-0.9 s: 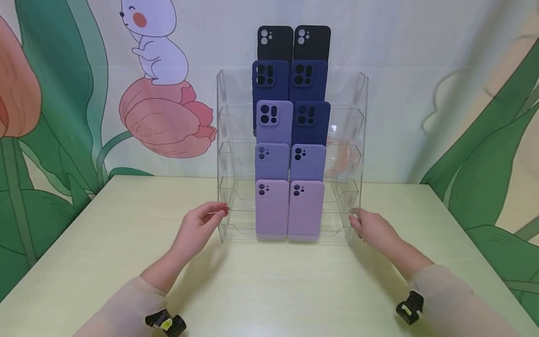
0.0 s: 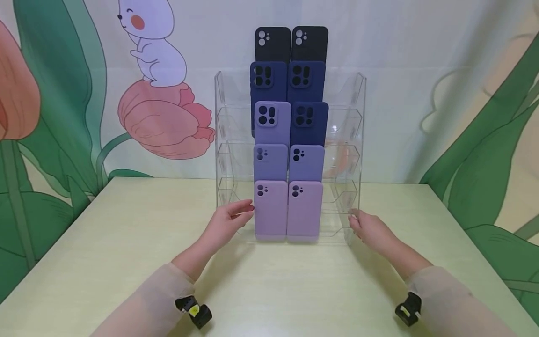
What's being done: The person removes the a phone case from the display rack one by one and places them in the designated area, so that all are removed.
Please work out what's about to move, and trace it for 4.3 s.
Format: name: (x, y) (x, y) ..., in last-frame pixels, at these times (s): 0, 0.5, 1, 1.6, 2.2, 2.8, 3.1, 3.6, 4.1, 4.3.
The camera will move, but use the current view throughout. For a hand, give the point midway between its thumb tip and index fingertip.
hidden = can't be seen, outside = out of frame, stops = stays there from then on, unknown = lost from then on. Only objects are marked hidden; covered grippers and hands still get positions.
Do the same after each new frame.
pink-lilac phone case: (271, 210) (271, 212) (266, 202) (258, 205) (247, 216) (220, 224) (206, 229) (180, 241) (158, 249) (152, 252)
left hand: (255, 204) (261, 207) (256, 199) (249, 197) (238, 203) (214, 208) (199, 213) (176, 222) (157, 229) (151, 233)

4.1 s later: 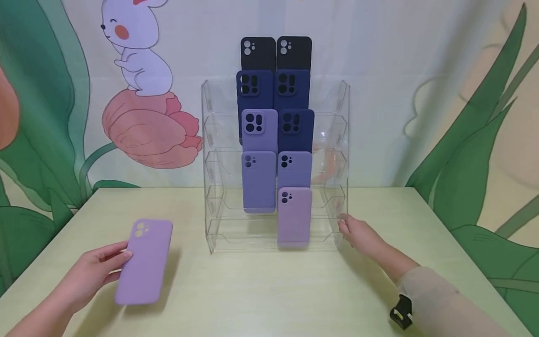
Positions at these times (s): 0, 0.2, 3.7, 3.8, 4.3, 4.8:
pink-lilac phone case: (145, 261) (138, 264) hidden hidden (72, 289) (72, 289)

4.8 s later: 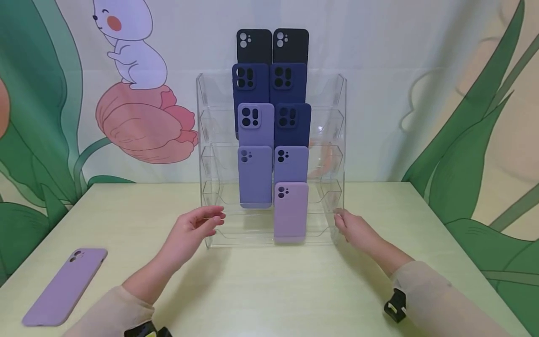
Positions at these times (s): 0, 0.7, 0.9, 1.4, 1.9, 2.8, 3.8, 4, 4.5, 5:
pink-lilac phone case: (291, 213) (291, 213) (291, 213) (297, 210) (301, 217) (269, 214) (231, 228) (226, 227) (214, 234) (193, 240)
left hand: (226, 210) (266, 206) (272, 203) (281, 208) (286, 216) (259, 213) (223, 221) (218, 220) (206, 226) (186, 231)

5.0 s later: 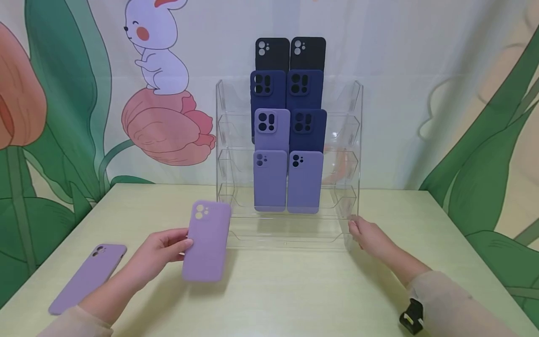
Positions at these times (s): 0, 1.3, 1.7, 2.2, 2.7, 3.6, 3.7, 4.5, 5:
pink-lilac phone case: (207, 241) (162, 259) (150, 265) (139, 279) (137, 279) (134, 280) (132, 280) (121, 282) (121, 282)
left hand: (202, 230) (160, 244) (151, 251) (142, 264) unknown

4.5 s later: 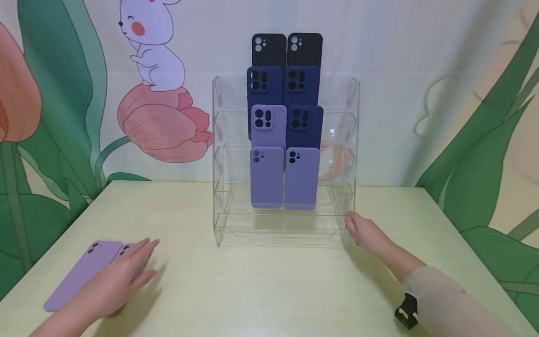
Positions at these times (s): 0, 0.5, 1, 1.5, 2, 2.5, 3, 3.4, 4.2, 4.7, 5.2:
periwinkle purple phone case: (267, 177) (267, 177) (267, 177) (267, 177) (267, 177) (268, 181) (262, 171) (264, 182) (251, 217) (237, 231) (226, 245)
left hand: (168, 251) (206, 223) (230, 197) (243, 182) (253, 178) (256, 180) (253, 175) (253, 182) (240, 212) (226, 223) (217, 234)

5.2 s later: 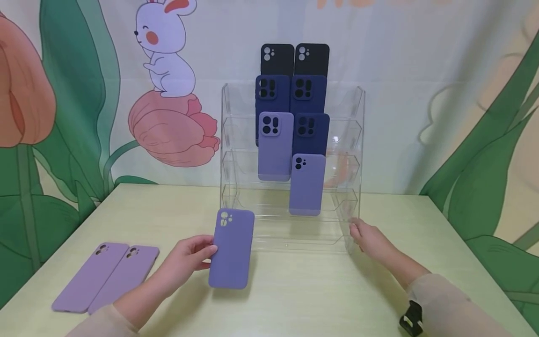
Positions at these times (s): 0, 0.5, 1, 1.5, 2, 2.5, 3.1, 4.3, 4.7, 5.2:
periwinkle purple phone case: (232, 248) (221, 256) (209, 268) (199, 282) (193, 287) (189, 286) (184, 285) (165, 282) stops
left hand: (223, 237) (214, 244) (205, 255) (198, 269) (192, 266) (194, 269) (205, 292) (193, 283) (235, 274) (266, 237)

